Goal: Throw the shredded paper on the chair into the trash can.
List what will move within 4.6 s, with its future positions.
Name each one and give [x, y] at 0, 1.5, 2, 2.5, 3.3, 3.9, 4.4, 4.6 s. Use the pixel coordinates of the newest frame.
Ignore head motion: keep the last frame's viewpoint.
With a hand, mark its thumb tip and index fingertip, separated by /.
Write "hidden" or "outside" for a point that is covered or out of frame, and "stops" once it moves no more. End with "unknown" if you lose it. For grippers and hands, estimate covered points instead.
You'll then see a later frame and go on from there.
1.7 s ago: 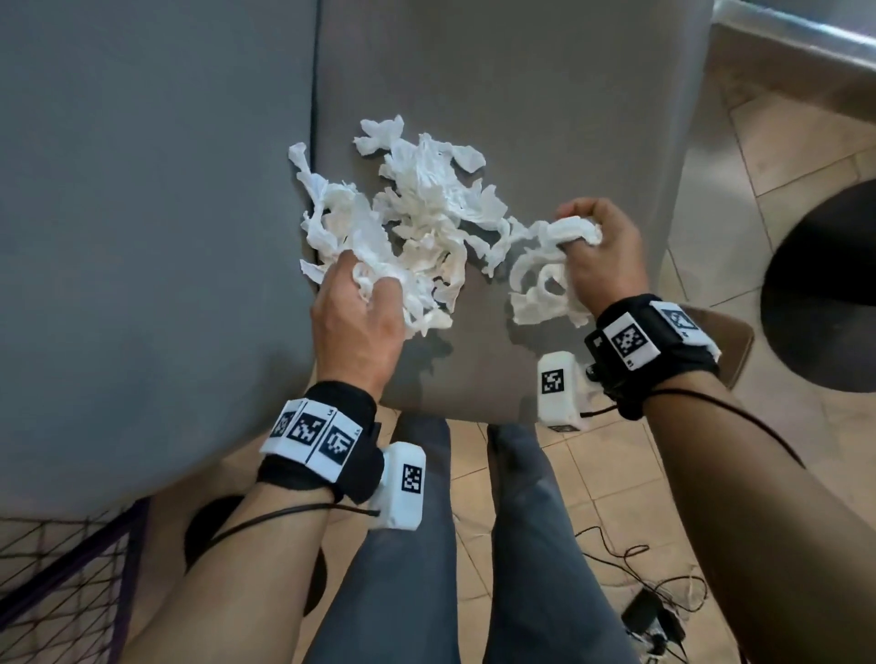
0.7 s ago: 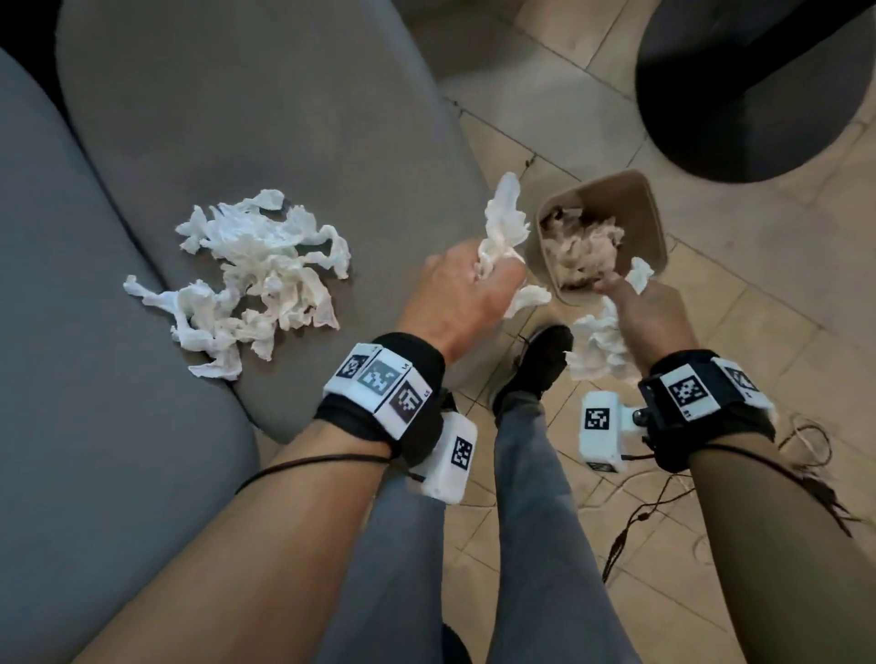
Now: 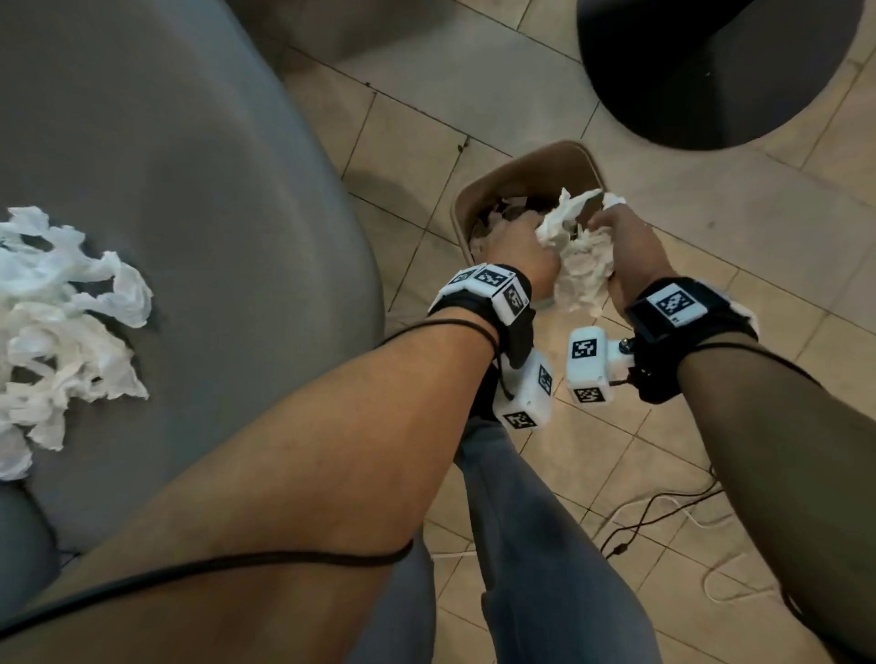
bunch of white shredded paper: [16, 404] [16, 404] [16, 404] [16, 404] [2, 372] [40, 382] [92, 380] [131, 383]
bunch of white shredded paper: [62, 308] [62, 308] [62, 308] [62, 308] [62, 308] [28, 279] [92, 271] [115, 274]

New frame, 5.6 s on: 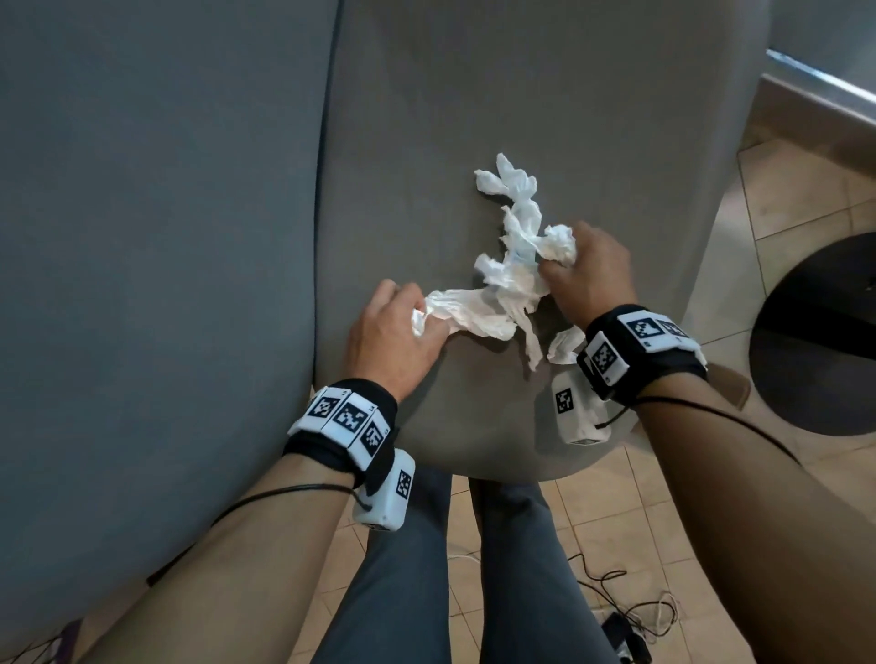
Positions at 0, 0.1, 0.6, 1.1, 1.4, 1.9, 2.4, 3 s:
bunch of white shredded paper: [445, 312] [435, 315] [447, 321] [451, 314] [500, 209] [493, 221] [501, 303] [678, 449]
bunch of white shredded paper: [527, 253] [535, 252] [542, 260] [568, 272] [517, 254] [538, 284] [613, 360] [685, 492]
left hand: [438, 318]/[423, 319] [416, 320]/[408, 321] [464, 314]/[438, 298] [435, 315]/[449, 306] [507, 203]/[508, 186] [502, 210]/[484, 219] [505, 292]/[520, 304] [713, 455]/[734, 455]
right hand: [544, 259]/[560, 253] [562, 259]/[571, 258] [531, 288]/[556, 247] [591, 294]/[583, 287] [508, 264]/[521, 224] [546, 279]/[567, 294] [639, 368]/[637, 371] [741, 486]/[724, 471]

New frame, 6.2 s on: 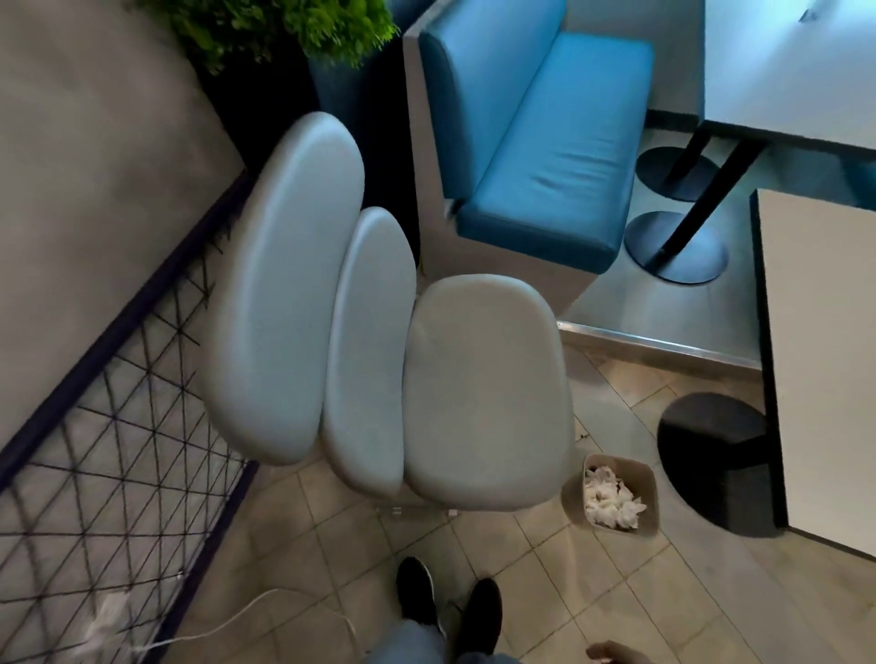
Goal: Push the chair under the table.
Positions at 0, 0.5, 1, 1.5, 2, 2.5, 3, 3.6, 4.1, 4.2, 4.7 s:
gray padded chair: [418, 370] [418, 370] [418, 370] [418, 370] [418, 370] [414, 366] [421, 364] [499, 361] [509, 367] [505, 370] [569, 376]

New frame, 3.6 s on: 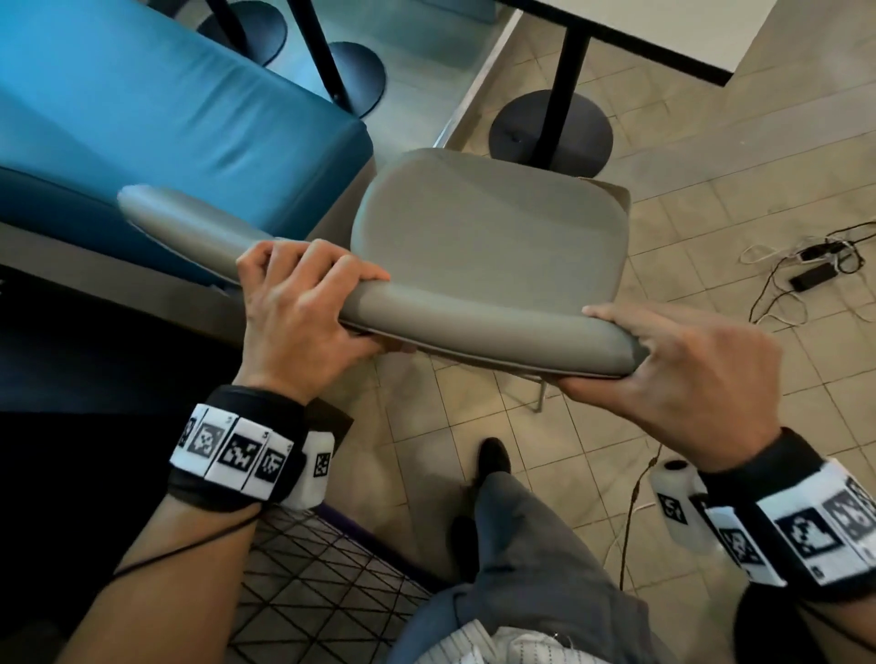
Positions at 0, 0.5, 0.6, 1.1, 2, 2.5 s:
gray padded chair: [458, 288] [464, 275] [464, 280] [485, 216] [526, 128] [527, 102]
left hand: [413, 329]/[373, 282] [354, 238]/[318, 191] [344, 221]/[309, 182] [356, 133]/[331, 80] outside outside
right hand: [557, 383]/[591, 331] [486, 298]/[536, 261] [482, 278]/[537, 254] [479, 170]/[539, 159] outside outside

